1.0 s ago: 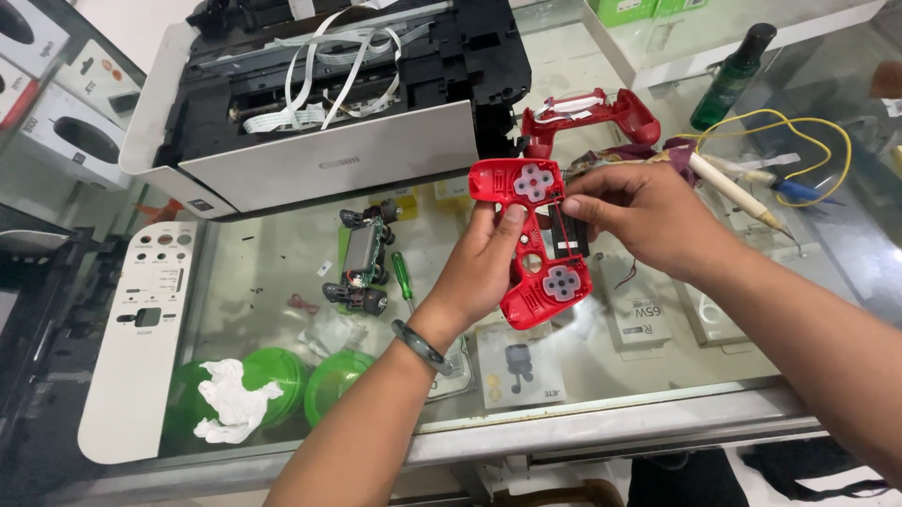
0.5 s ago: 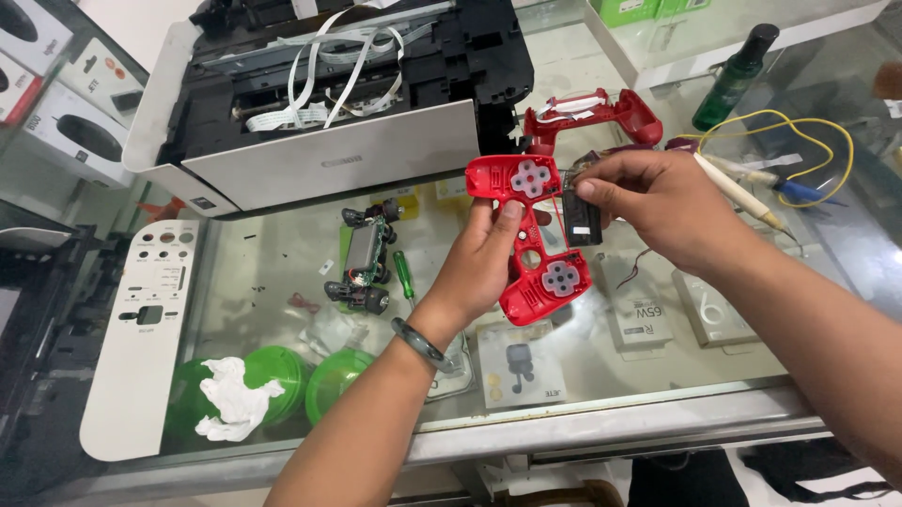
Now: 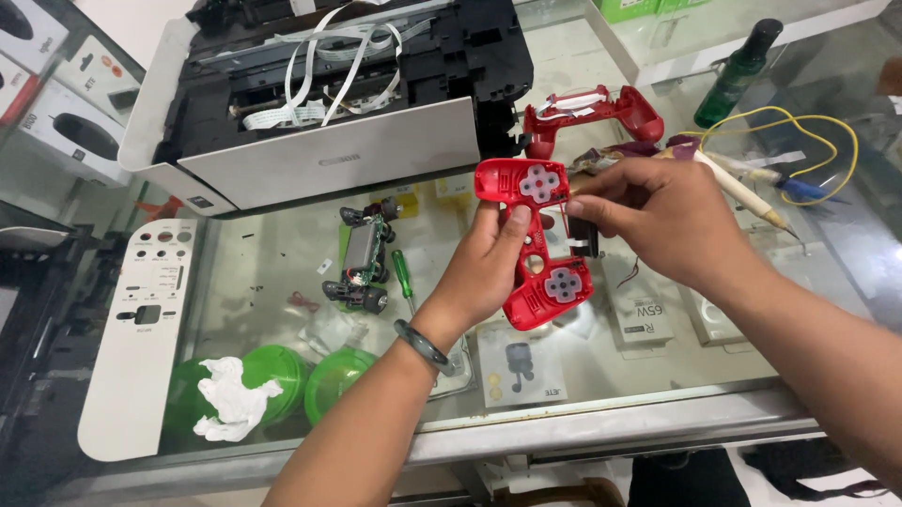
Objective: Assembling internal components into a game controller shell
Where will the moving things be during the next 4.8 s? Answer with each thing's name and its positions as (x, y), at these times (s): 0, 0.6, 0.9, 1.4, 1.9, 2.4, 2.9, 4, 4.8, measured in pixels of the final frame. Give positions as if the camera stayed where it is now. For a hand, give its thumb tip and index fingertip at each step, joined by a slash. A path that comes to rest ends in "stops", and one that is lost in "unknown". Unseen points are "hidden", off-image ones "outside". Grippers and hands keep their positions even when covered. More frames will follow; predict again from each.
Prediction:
red controller front shell: (533, 244) (538, 246) (537, 244) (536, 245) (527, 234) (522, 234) stops
black touchpad module: (582, 230) (586, 235) (580, 237) (567, 233) (547, 222) (543, 220) (543, 216) (545, 208) (553, 203)
left hand: (520, 206)/(529, 186) (529, 212)/(540, 196) (526, 208)/(535, 187) (527, 209)/(524, 180) (506, 199)/(499, 176) (501, 199)/(497, 179) (499, 200)/(501, 189) (497, 198)/(490, 179) (505, 199)/(493, 179)
right hand: (568, 208)/(573, 199) (570, 208)/(587, 205) (565, 213)/(575, 210) (575, 207)/(584, 197) (582, 218)/(568, 214) (578, 220)/(563, 217) (569, 235)/(551, 214) (573, 212)/(565, 196) (578, 211)/(575, 196)

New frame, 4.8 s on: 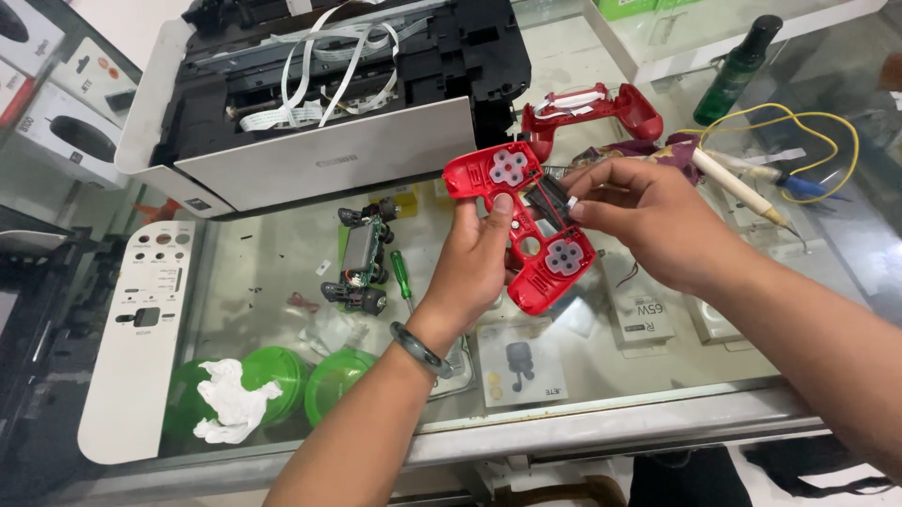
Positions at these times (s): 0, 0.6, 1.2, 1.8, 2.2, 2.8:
black touchpad module: (551, 201) (561, 200) (551, 207) (554, 208) (568, 192) (562, 200)
left hand: (502, 198)/(491, 178) (506, 204)/(489, 184) (508, 207)/(490, 188) (510, 207)/(490, 190) (510, 200)/(494, 180) (510, 199)/(510, 187)
right hand: (576, 210)/(572, 195) (578, 218)/(576, 197) (574, 221)/(576, 204) (572, 227)/(574, 210) (582, 210)/(586, 196) (570, 220)/(578, 216)

